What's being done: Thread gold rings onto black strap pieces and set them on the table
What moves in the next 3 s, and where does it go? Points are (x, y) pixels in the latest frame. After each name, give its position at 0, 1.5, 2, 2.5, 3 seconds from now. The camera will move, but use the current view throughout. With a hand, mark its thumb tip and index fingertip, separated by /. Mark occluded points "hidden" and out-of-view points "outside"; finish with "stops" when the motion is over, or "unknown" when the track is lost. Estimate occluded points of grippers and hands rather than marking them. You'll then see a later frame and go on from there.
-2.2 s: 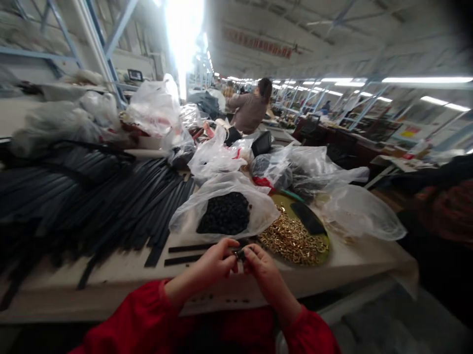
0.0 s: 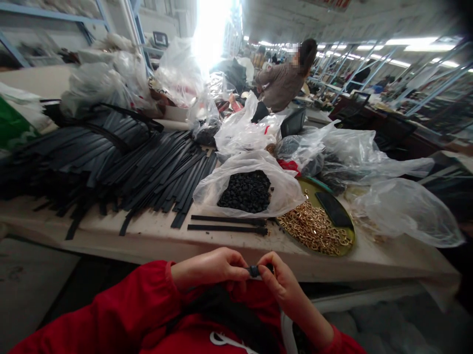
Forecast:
black strap piece: (253, 271) (226, 228) (227, 222) stops
black strap piece: hidden (182, 195) (253, 249) (253, 236) (210, 216)
left hand: (253, 277)/(252, 282) (195, 178)/(191, 178) (227, 277)/(233, 283) (209, 230)/(206, 233) (227, 206)/(226, 204)
right hand: (259, 268)/(259, 273) (265, 226)/(266, 222) (270, 226)/(264, 237) (290, 231)/(287, 236) (281, 230)/(276, 229)

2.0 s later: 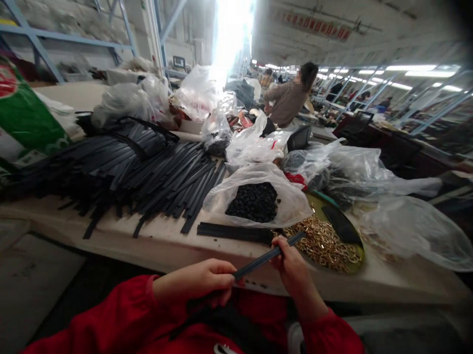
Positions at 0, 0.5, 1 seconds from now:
black strap piece: (262, 260) (262, 247) (223, 224)
left hand: (237, 286)/(243, 293) (220, 239)/(216, 242) (240, 216)/(237, 214)
right hand: (280, 239)/(273, 249) (299, 245)/(295, 250) (289, 244)/(284, 243)

